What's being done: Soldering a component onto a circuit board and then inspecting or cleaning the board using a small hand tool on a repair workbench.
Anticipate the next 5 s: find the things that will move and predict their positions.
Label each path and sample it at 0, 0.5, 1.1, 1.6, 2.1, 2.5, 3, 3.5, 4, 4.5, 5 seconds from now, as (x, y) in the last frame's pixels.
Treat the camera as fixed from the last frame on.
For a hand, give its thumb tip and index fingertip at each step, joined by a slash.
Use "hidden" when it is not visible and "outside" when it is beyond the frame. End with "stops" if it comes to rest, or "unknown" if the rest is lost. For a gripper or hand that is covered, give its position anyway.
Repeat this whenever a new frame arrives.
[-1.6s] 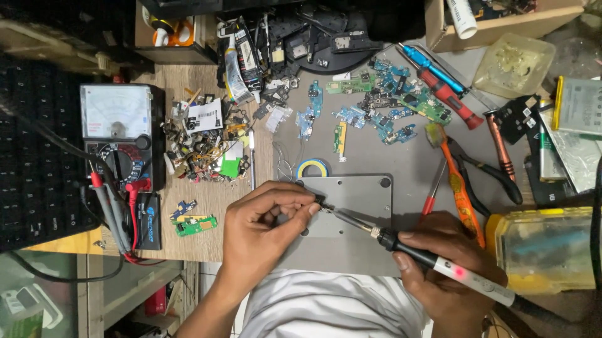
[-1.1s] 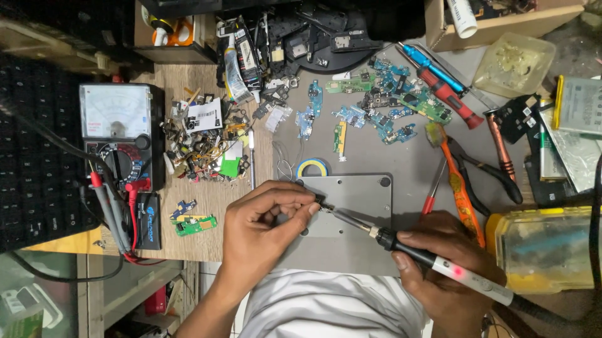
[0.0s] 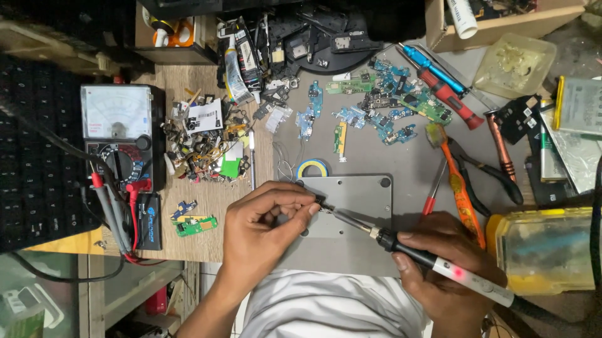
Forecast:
white and black soldering iron: (434, 263) (434, 263) (435, 263) (435, 263) (435, 262) (462, 261) outside outside outside outside outside
small black circuit board: (322, 204) (322, 204) (322, 204) (321, 203) (322, 203) (322, 203) (295, 213) (312, 211) (314, 207) (306, 204) (303, 213)
left hand: (314, 208)/(315, 204) (314, 207)/(315, 204) (314, 207)/(315, 204) (314, 208)/(315, 203) (314, 208)/(315, 204) (314, 208)/(313, 203) (283, 215)/(276, 215) (300, 214)/(297, 213) (304, 212)/(293, 189) (297, 207)/(289, 195) (294, 213)/(290, 200)
right hand: (397, 249)/(404, 231) (398, 250)/(404, 229) (397, 250)/(404, 231) (398, 251)/(405, 231) (399, 248)/(405, 231) (429, 252)/(443, 235) outside outside outside outside (464, 205)/(472, 184)

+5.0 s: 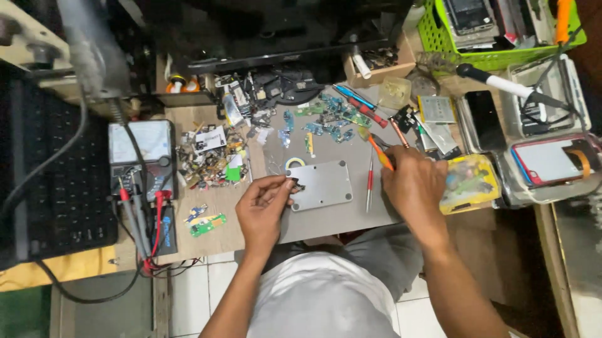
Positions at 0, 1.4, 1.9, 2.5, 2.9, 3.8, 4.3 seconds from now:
orange toothbrush: (384, 158) (339, 190) (331, 188) (333, 186) (336, 187) (346, 181) (332, 193)
left hand: (290, 185)/(285, 179) (289, 179)/(285, 177) (286, 175)/(282, 175) (286, 175)/(282, 174) (286, 173)/(282, 174) (281, 173)/(276, 173) (293, 176)/(289, 175)
right hand: (389, 171)/(390, 158) (343, 193)/(334, 184) (336, 190)/(328, 183) (334, 189)/(327, 178) (338, 192)/(330, 179) (350, 184)/(342, 174) (335, 193)/(329, 184)

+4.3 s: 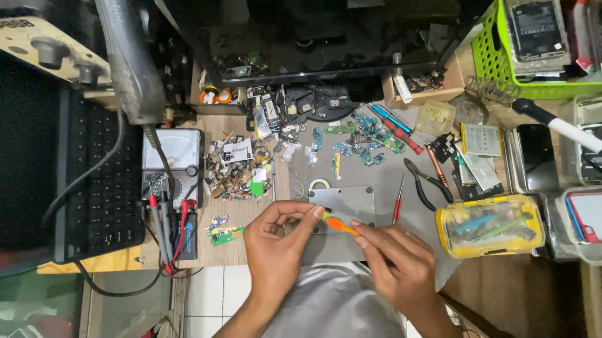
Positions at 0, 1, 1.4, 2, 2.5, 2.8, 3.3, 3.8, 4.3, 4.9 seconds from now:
small black circuit board: (325, 212) (339, 224) (343, 227) (343, 228) (343, 230) (359, 199) (354, 190) (352, 194) (349, 201) (355, 207)
orange toothbrush: (357, 234) (385, 245) (391, 246) (392, 250) (389, 248) (412, 226) (409, 214) (406, 211) (400, 225) (401, 236)
left hand: (319, 211)/(314, 208) (330, 219)/(323, 216) (333, 224)/(325, 217) (334, 227)/(325, 218) (339, 222)/(347, 205) (331, 211)/(337, 198) (329, 205)/(340, 196) (323, 207)/(338, 198) (334, 223)/(334, 204) (337, 226)/(337, 209)
right hand: (361, 234)/(355, 224) (339, 237)/(351, 222) (342, 237)/(352, 223) (341, 241)/(352, 226) (333, 243)/(354, 215) (343, 213)/(381, 197) (342, 205)/(371, 192) (339, 204)/(370, 195) (328, 211)/(371, 208) (334, 216)/(375, 215)

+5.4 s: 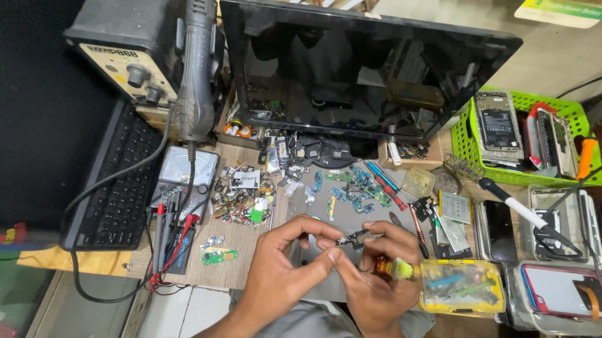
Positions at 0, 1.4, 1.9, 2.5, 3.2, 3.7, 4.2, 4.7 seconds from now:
small black circuit board: (353, 238) (345, 247) (344, 246) (346, 246) (338, 234) (321, 236) (317, 234) (313, 221)
orange toothbrush: (388, 268) (400, 282) (397, 281) (398, 279) (377, 273) (337, 249) (332, 244) (331, 246)
left hand: (334, 252)/(341, 239) (328, 253)/(329, 240) (328, 251)/(328, 240) (329, 251)/(330, 240) (328, 244)/(333, 238) (317, 237)/(318, 230) (316, 237)/(314, 229) (312, 233)/(311, 223)
right hand: (336, 246)/(370, 247) (346, 259)/(370, 251) (346, 259)/(368, 250) (347, 258)/(369, 248) (335, 249)/(349, 246) (341, 270)/(341, 239) (338, 269)/(336, 236) (336, 272)/(336, 236)

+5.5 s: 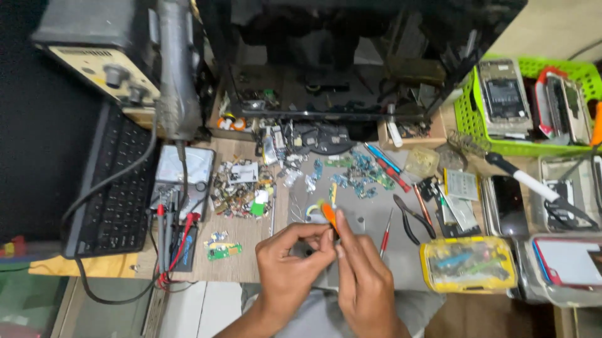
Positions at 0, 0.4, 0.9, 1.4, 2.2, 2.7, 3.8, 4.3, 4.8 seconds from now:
small black circuit board: (333, 232) (332, 235) (341, 243) (343, 232) (345, 241) stops
orange toothbrush: (337, 229) (342, 239) (378, 233) (392, 234) (400, 266) (401, 260) (400, 262) (398, 258) (398, 254)
left hand: (331, 236)/(328, 231) (328, 238)/(328, 227) (337, 246)/(339, 235) (337, 239)/(338, 227) (333, 238)/(338, 228) (337, 237)/(341, 225) stops
right hand: (341, 252)/(342, 216) (345, 261)/(347, 224) (347, 231)/(340, 229) (359, 232)/(347, 226) (352, 249)/(357, 244) (351, 248)/(360, 243) (348, 251)/(358, 238) (348, 251)/(357, 235) (349, 252)/(355, 234)

